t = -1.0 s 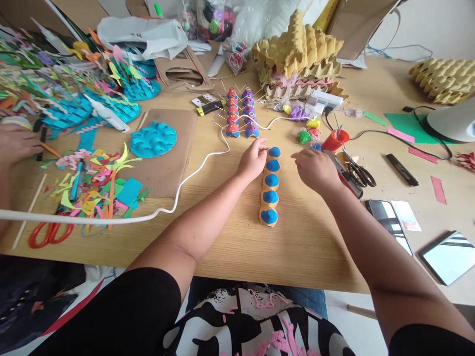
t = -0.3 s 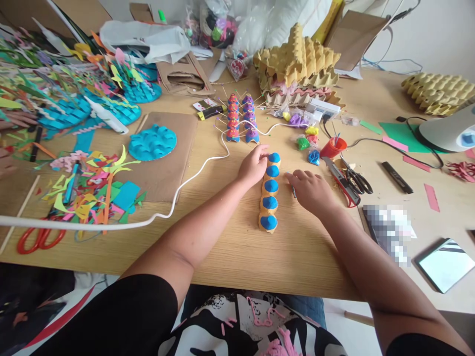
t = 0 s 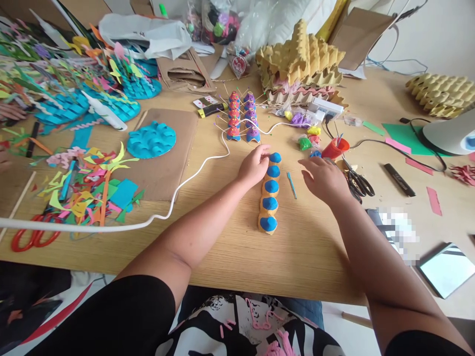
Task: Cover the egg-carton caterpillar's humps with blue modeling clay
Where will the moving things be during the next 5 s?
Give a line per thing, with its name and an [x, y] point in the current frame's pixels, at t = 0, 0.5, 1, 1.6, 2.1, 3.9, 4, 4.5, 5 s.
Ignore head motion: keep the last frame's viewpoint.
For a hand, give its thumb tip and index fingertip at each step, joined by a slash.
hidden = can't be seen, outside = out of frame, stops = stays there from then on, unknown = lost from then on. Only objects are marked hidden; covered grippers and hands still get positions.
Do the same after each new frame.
purple clay in a clear bag: [300, 119] [300, 119] [300, 119] [300, 119] [296, 119] hidden [295, 149] [297, 155] [297, 155]
green clay in a clear bag: [304, 143] [304, 143] [302, 141] [299, 152] [308, 146] stops
right hand: [305, 170]/[299, 162] [304, 141]/[306, 138] [295, 139]/[305, 136] [296, 153]/[300, 152] [296, 125]/[302, 122] unknown

